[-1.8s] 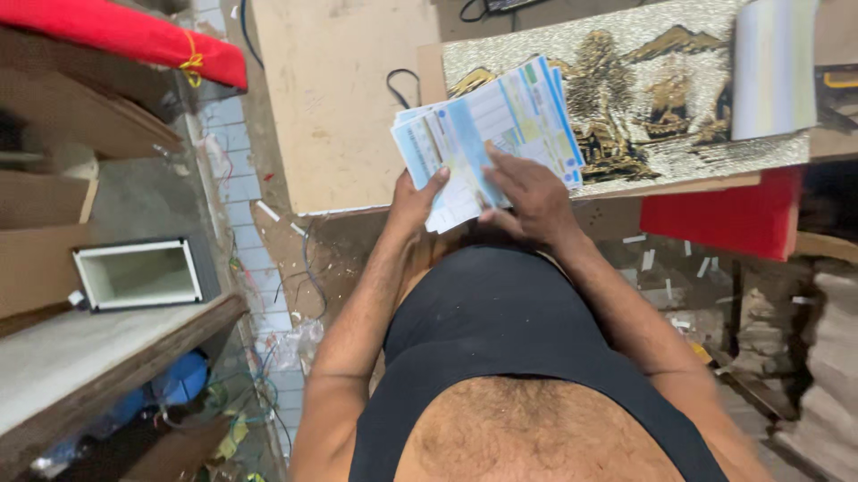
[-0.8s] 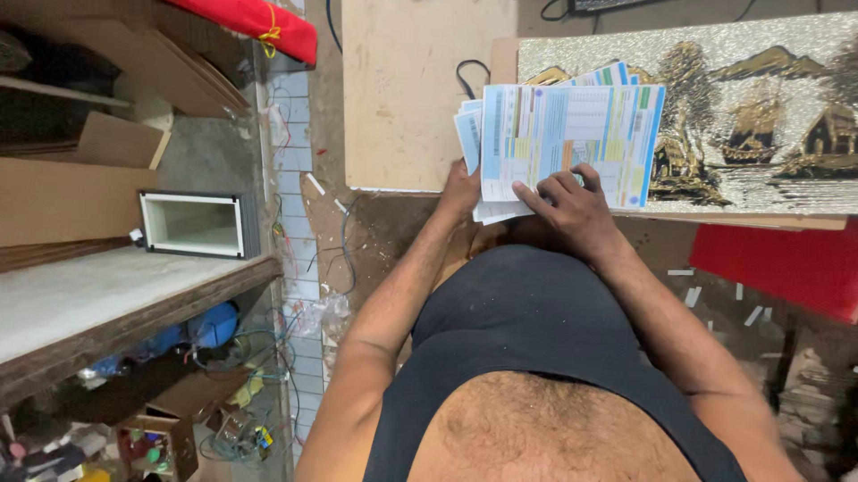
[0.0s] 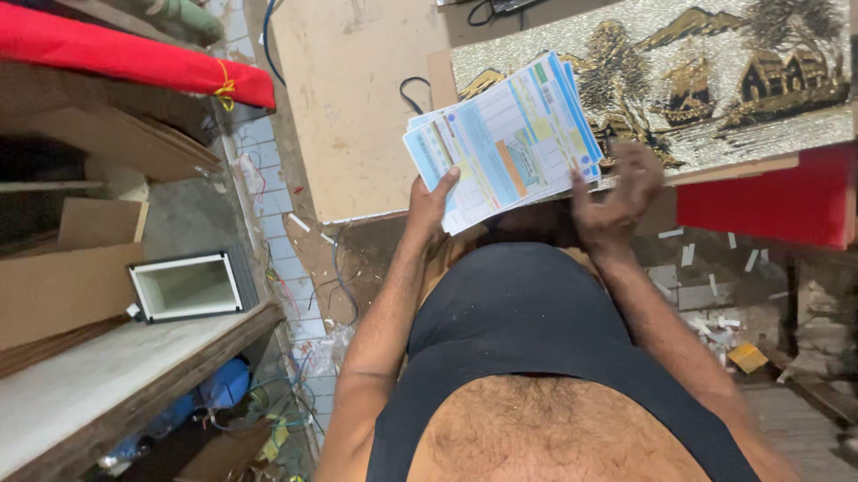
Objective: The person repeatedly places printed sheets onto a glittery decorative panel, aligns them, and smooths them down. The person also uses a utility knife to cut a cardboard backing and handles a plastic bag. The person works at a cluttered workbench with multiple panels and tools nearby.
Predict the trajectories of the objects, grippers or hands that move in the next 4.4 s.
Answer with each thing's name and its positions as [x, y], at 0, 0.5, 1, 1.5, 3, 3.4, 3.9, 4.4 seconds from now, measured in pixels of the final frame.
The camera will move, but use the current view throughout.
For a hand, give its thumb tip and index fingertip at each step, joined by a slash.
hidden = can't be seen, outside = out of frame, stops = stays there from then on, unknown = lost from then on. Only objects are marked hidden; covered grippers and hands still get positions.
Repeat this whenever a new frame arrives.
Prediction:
stack of printed sheets: [503, 142] [463, 129] [345, 121] [322, 174] [357, 148] [372, 153] [381, 161] [372, 162]
glittery panel with village scene: [653, 91] [675, 110] [669, 7] hidden hidden hidden hidden hidden
glittery panel with ships and palms: hidden hidden [633, 134] [610, 107] [690, 62] [635, 105] stops
blue and white printed sheet: hidden hidden hidden hidden [578, 101] [548, 130] [554, 123] [574, 109]
blue and white printed sheet: hidden hidden hidden hidden [798, 34] [727, 98] [715, 98] [715, 98]
left hand: [455, 173]/[456, 165] [414, 172]/[412, 158] [318, 192]/[312, 166] [310, 236]/[301, 213] [330, 204]/[325, 181] [344, 206]/[339, 183] [349, 211]/[347, 190] [342, 214]/[337, 194]
right hand: [573, 173]/[617, 142] [684, 186]/[687, 192] [797, 40]/[787, 20] [478, 207]/[446, 200] outside [710, 127]/[739, 116] [513, 185]/[515, 170] [558, 135]/[559, 136]

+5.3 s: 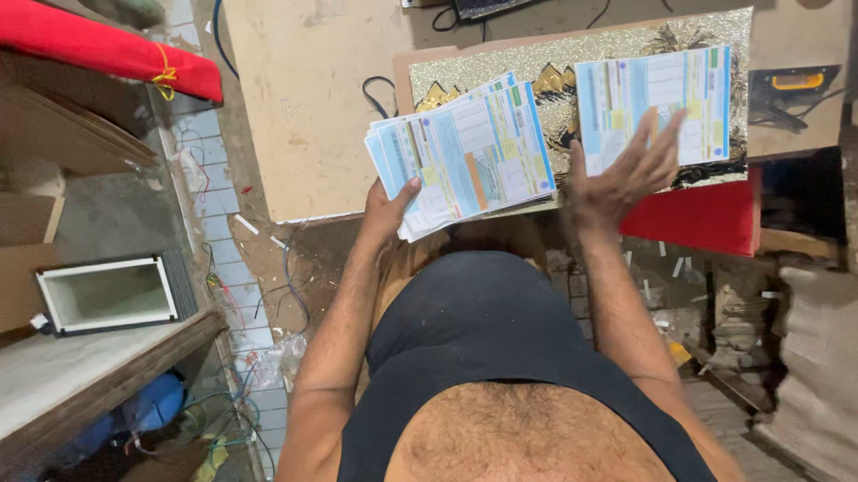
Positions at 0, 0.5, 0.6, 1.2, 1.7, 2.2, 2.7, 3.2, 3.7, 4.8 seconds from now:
stack of printed sheets: [461, 158] [463, 154] [455, 161] [467, 163] [503, 158] [496, 149] [487, 139] [495, 134] [493, 154] [353, 158]
blue and white printed sheet: [653, 110] [609, 93] [519, 118] hidden hidden hidden hidden hidden hidden hidden
left hand: [415, 181]/[414, 170] [415, 179]/[419, 169] [419, 177]/[422, 169] [424, 186]/[419, 160] [435, 180]/[420, 151] [430, 172]/[419, 145] [411, 184]/[416, 144] [417, 154]/[408, 137] [419, 172]/[409, 159] [325, 211]/[315, 187]
right hand: [568, 149]/[628, 120] [601, 140]/[603, 128] [533, 161]/[539, 146] [502, 166]/[546, 117] [555, 171]/[579, 145] [551, 161]/[572, 136] [554, 159]/[563, 133] [569, 186]/[567, 140] [544, 162]/[545, 155] [585, 188]/[585, 196]

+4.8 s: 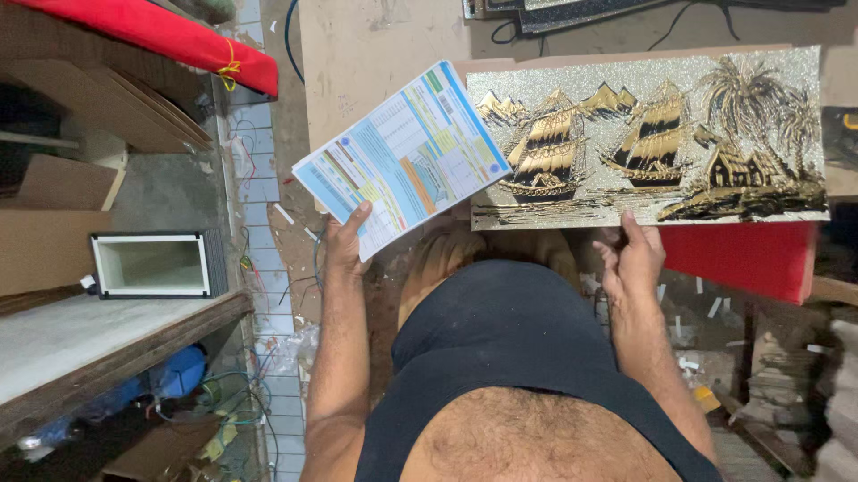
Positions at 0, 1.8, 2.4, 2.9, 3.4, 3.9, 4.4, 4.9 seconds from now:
stack of printed sheets: [402, 158] [342, 168] [400, 129] [400, 124] [350, 150] [293, 215] [403, 138] [567, 146]
glittery panel with waterfall scene: hidden [646, 59] [640, 116] [637, 139] stops
blue and white printed sheet: hidden [582, 191] [313, 117] [313, 117] [355, 147] [359, 132] [513, 30] [589, 126]
left hand: [369, 206]/[362, 182] [321, 228]/[314, 206] [375, 183]/[376, 169] [381, 177]/[384, 166] [355, 207]/[359, 192] [310, 266]/[309, 255] [377, 188]/[374, 175] [506, 165]/[508, 138]
right hand: [630, 211]/[629, 219] [611, 171]/[596, 152] unknown

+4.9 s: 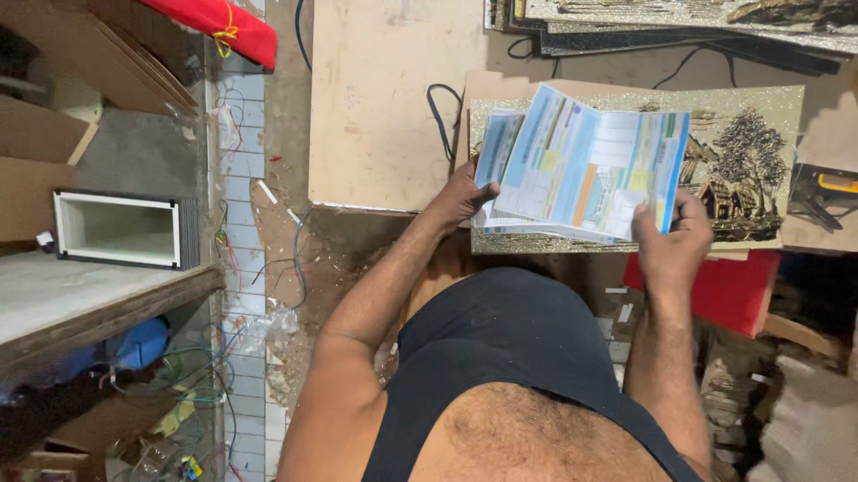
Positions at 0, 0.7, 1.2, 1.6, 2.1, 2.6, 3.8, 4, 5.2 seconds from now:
stack of printed sheets: [563, 174] [576, 180] [561, 183] [549, 167] [417, 155] [452, 155] [574, 184] [579, 186] [588, 171]
blue and white printed sheet: [562, 183] [562, 183] [562, 183] [561, 181] [559, 178] [610, 177] [578, 190] hidden hidden
left hand: [502, 185]/[506, 157] [505, 196]/[497, 171] [490, 191]/[482, 171] [472, 192]/[464, 171] [394, 212]/[377, 194] [418, 206]/[400, 185] [516, 189]/[504, 170] [515, 189]/[511, 168] [520, 179]/[513, 155]
right hand: [639, 207]/[654, 192] [627, 203]/[634, 193] [604, 196]/[609, 187] [606, 190]/[612, 178] [602, 209]/[635, 204] [676, 195]/[681, 198] [538, 188]/[555, 152] [610, 159]/[663, 123] [622, 192]/[630, 179]

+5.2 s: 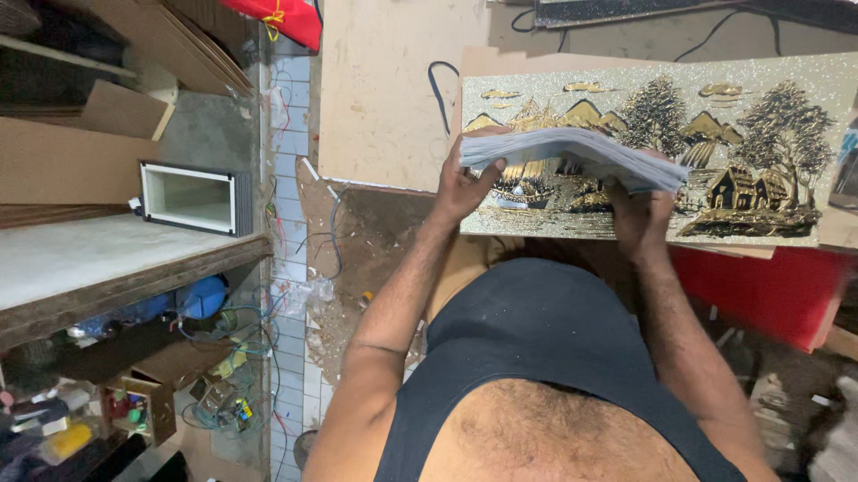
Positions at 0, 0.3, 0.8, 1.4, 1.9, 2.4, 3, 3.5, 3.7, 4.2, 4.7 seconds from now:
stack of printed sheets: [574, 153] [571, 155] [542, 152] [447, 129] [391, 115] [360, 108] [404, 122] [431, 120] [419, 127] [402, 103] [350, 113]
glittery panel with waterfall scene: [652, 154] [652, 154] [652, 154] [655, 162] [692, 134] outside hidden hidden hidden hidden hidden
glittery panel with black-gold motifs: hidden hidden hidden hidden hidden [631, 139] [622, 147] [622, 154] [614, 166] [696, 176] [785, 161]
left hand: [503, 160]/[497, 136] [495, 164]/[490, 144] [476, 176]/[471, 152] [409, 178]/[403, 155] [366, 182]/[356, 152] [338, 188]/[320, 149] [372, 180]/[359, 152] [395, 173]/[381, 143] [383, 179]/[371, 152] [361, 162]/[352, 130] [310, 170]/[311, 144]
right hand: [611, 177]/[621, 163] [606, 179]/[610, 172] [639, 186]/[658, 161] [828, 231]/[846, 227] outside outside [734, 232]/[767, 237] [718, 251]/[728, 257] [701, 265]/[690, 265] [772, 265]/[780, 248] [726, 257]/[732, 234]

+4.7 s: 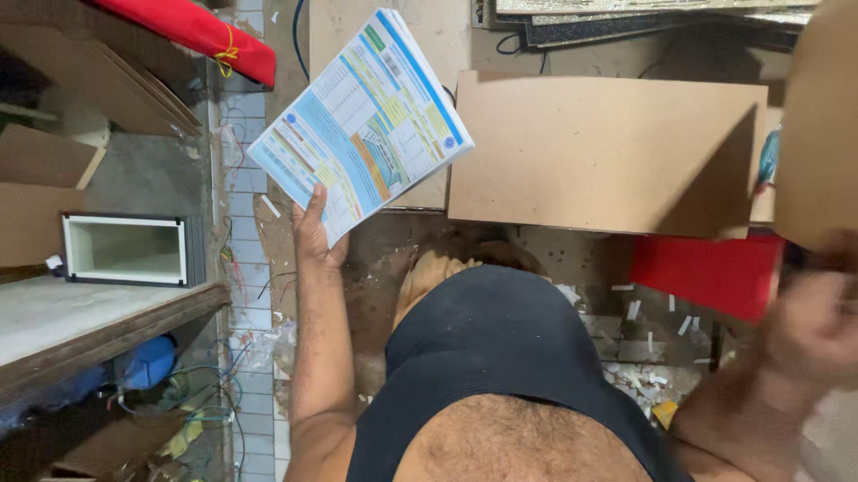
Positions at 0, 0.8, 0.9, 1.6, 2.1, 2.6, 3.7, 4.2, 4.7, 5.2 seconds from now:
stack of printed sheets: [359, 129] [414, 139] [455, 154] [497, 169] [501, 174] [495, 175] [489, 168] [495, 165] [495, 165] [534, 172]
glittery panel with black-gold motifs: [821, 127] [599, 158] stops
blue and white printed sheet: hidden [667, 156] [671, 159] [511, 183] [494, 177] hidden hidden hidden hidden hidden
blue and white printed sheet: hidden [497, 149] [497, 149] [497, 149] [497, 149] [497, 149] [619, 197] [503, 179] [477, 179] hidden
left hand: [321, 189]/[315, 163] [373, 186]/[366, 164] [406, 186]/[400, 165] [438, 167]/[445, 165] [450, 180]/[445, 165] [449, 180]/[444, 164] [440, 175]/[436, 156] [415, 153]/[439, 155] [445, 172]/[441, 156] [458, 177]/[453, 153]
right hand: [762, 223]/[768, 202] [596, 202]/[634, 177] [616, 195]/[635, 178] [462, 231]/[466, 198] [476, 216]/[483, 186] [579, 188]/[597, 191] [758, 216]/[767, 207] [581, 190]/[584, 185] [557, 190]/[587, 171] [566, 188]/[579, 174]

